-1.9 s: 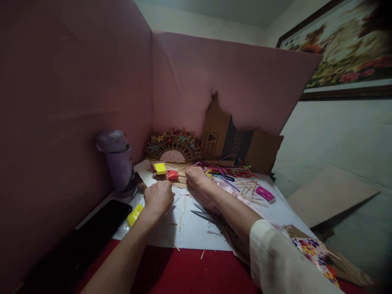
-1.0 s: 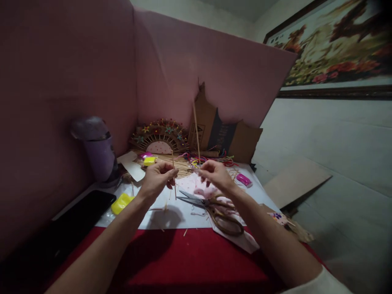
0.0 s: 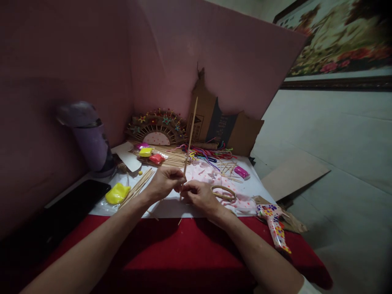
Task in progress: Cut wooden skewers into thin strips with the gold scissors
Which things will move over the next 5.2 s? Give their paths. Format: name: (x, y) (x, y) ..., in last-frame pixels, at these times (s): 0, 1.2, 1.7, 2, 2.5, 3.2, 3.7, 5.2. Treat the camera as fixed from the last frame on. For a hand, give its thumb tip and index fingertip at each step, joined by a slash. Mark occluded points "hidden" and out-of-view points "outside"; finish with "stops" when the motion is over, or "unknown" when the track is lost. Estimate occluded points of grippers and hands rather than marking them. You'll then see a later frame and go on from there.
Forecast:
gold-handled scissors: (216, 198) (216, 198) (208, 195) (225, 180) (213, 195) (209, 191) (208, 192) (211, 202)
long wooden skewer: (190, 145) (186, 150) (183, 159) (179, 168) (187, 167) (187, 166) (186, 166) (187, 177)
short wooden stick: (183, 178) (183, 181) (174, 187) (165, 198) hidden hidden hidden hidden
left hand: (188, 182)/(186, 184) (188, 167)/(188, 174) (185, 166)/(183, 172) (185, 167)/(180, 174) (187, 174)/(183, 178) (185, 174)/(184, 177) (185, 173)/(182, 177) (180, 181)/(182, 186)
right hand: (186, 194)/(181, 196) (200, 190)/(196, 188) (217, 202)/(213, 191) (224, 195)/(218, 178) (204, 209)/(206, 197) (202, 201)/(203, 192) (201, 201)/(202, 192) (194, 205)/(206, 206)

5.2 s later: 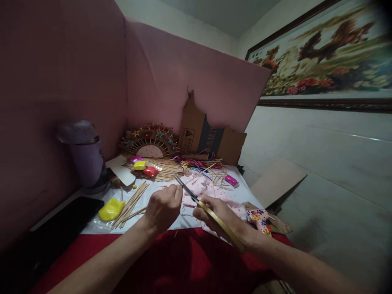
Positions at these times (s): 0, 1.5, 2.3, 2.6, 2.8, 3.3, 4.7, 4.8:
gold-handled scissors: (206, 209) (196, 206) stops
long wooden skewer: (183, 188) (181, 183) (172, 197) (156, 201) (133, 205) (131, 206) hidden hidden
short wooden stick: hidden hidden (171, 195) (155, 199) (134, 202) hidden hidden hidden
left hand: (177, 192)/(178, 197) (179, 185)/(178, 192) (171, 169)/(169, 171) (162, 165)/(159, 170) (154, 171)/(151, 176) (148, 184)/(145, 186) (170, 169)/(169, 175) (171, 168)/(171, 172)
right hand: (191, 213)/(202, 215) (199, 191)/(199, 195) (220, 176)/(216, 177) (197, 177)/(199, 179) (197, 181)/(196, 183) (199, 183)/(199, 186) (197, 184)/(196, 188) (197, 184)/(196, 188)

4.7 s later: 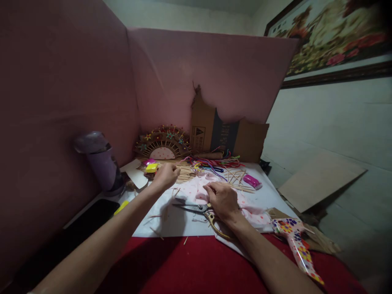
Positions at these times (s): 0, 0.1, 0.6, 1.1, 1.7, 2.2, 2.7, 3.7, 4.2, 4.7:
short wooden stick: hidden hidden hidden hidden hidden (178, 189) (185, 189) (187, 200) (188, 198) (189, 196)
long wooden skewer: hidden hidden hidden (157, 145) (196, 172) (196, 157) (192, 159) (189, 161) stops
left hand: (178, 171)/(177, 177) (180, 170)/(180, 174) (180, 168)/(181, 171) (183, 163)/(183, 165) (201, 186)/(204, 187) (184, 178)/(194, 181) (195, 184)/(197, 193) (191, 193)/(194, 195) (192, 190)/(194, 194) (189, 188)/(193, 191)
right hand: (207, 186)/(207, 191) (207, 186)/(207, 191) (207, 186)/(207, 190) (212, 184)/(214, 186) (206, 188)/(203, 199) (189, 205)/(187, 210) (185, 209)/(188, 219) (191, 211)/(187, 215) (191, 211)/(187, 216) (191, 214)/(188, 218)

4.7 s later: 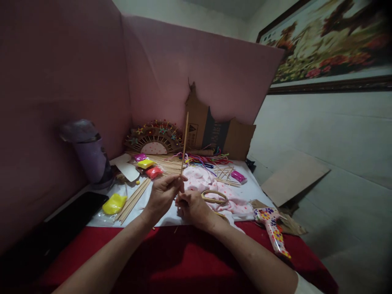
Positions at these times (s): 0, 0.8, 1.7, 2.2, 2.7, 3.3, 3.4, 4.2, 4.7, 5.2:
gold-handled scissors: (208, 201) (199, 202) (216, 200) (206, 197) (204, 196) (203, 198) (203, 198) (202, 196) (201, 198) (202, 199)
short wooden stick: (180, 188) (176, 195) (158, 215) hidden hidden hidden hidden hidden hidden hidden
long wooden skewer: (183, 157) (174, 164) (178, 174) (183, 177) (183, 176) (182, 177) stops
left hand: (181, 179)/(184, 182) (179, 175)/(179, 181) (180, 178)/(174, 189) (182, 184)/(178, 193) (181, 183)/(177, 191) (180, 184)/(177, 191) (180, 185)/(177, 192) (181, 183)/(178, 191) (179, 184)/(177, 193) (178, 184)/(175, 195)
right hand: (181, 206)/(178, 209) (207, 211)/(195, 197) (214, 209)/(213, 200) (199, 209)/(198, 195) (195, 209)/(196, 196) (194, 210)/(193, 200) (194, 209)/(194, 200) (195, 207)/(194, 197) (191, 207)/(201, 208) (190, 210)/(198, 207)

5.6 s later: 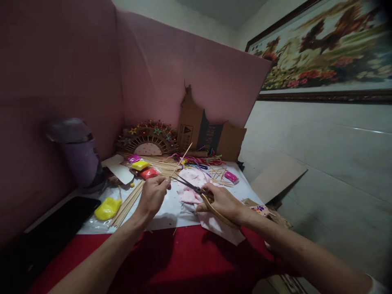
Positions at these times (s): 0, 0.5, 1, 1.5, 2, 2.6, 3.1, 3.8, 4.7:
gold-handled scissors: (204, 195) (197, 202) stops
long wooden skewer: (171, 176) (176, 178) (180, 185) (183, 185) (156, 211) hidden hidden hidden hidden
left hand: (169, 180)/(169, 190) (175, 182)/(171, 195) (179, 188)/(173, 197) (183, 185)/(178, 199) (170, 171)/(171, 181) (148, 173)/(144, 179) (156, 167)/(153, 177) (145, 158)/(147, 165) (146, 159)/(148, 167)
right hand: (195, 209)/(201, 196) (201, 196)/(199, 192) (192, 184)/(196, 185) (195, 180)/(193, 182) (214, 173)/(213, 175) (197, 180)/(197, 183) (195, 182)/(193, 185) (146, 215)/(146, 207) (218, 173)/(216, 173)

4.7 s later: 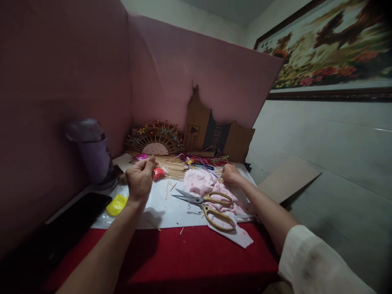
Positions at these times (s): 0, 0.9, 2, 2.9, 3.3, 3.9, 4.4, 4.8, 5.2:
gold-handled scissors: (205, 203) (205, 203) (205, 203) (205, 203) (205, 203) (205, 203) (205, 203) (208, 198) (230, 193)
short wooden stick: hidden hidden (179, 185) (185, 183) (183, 186) (182, 187) (183, 194) (179, 199) (178, 209)
long wooden skewer: hidden hidden (190, 159) (190, 155) (185, 157) (182, 159) (183, 166) (179, 172) (178, 186)
left hand: (156, 158)/(157, 166) (146, 154)/(149, 164) (183, 174)/(181, 175) (190, 184)/(190, 185) (189, 177)/(190, 174) (188, 174)/(187, 184) (187, 175)/(187, 185) (185, 174)/(183, 181) (184, 175)/(182, 181)
right hand: (225, 174)/(223, 174) (171, 172)/(173, 166) (185, 195)/(185, 197) (186, 199)/(184, 200) (183, 199)/(182, 205) (183, 200)/(181, 206) (217, 213)/(211, 204) (217, 204)/(210, 197) (229, 202)/(224, 198)

